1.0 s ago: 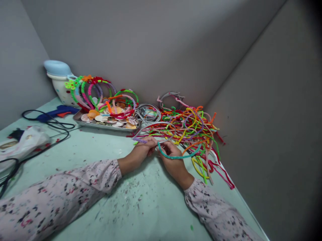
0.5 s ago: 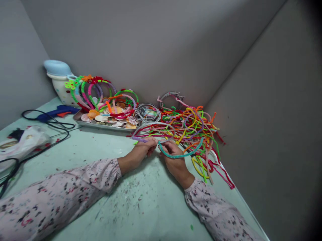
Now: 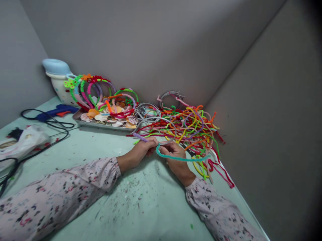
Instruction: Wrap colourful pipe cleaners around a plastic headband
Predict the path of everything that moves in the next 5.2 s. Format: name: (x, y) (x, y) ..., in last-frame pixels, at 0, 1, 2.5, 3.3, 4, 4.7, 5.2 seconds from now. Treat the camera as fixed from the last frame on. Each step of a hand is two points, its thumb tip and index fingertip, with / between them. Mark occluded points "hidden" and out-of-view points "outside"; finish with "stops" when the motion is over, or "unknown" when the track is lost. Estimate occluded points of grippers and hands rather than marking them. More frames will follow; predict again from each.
teal pipe cleaner: (180, 159) (183, 138) (182, 141) (180, 139) (180, 137) (179, 143) (178, 142)
right hand: (160, 147)/(158, 146) (161, 145)/(161, 145) (163, 143)/(161, 148) (163, 143)/(163, 148) (164, 145)/(163, 150) (164, 143)/(162, 145) (163, 144)/(160, 139)

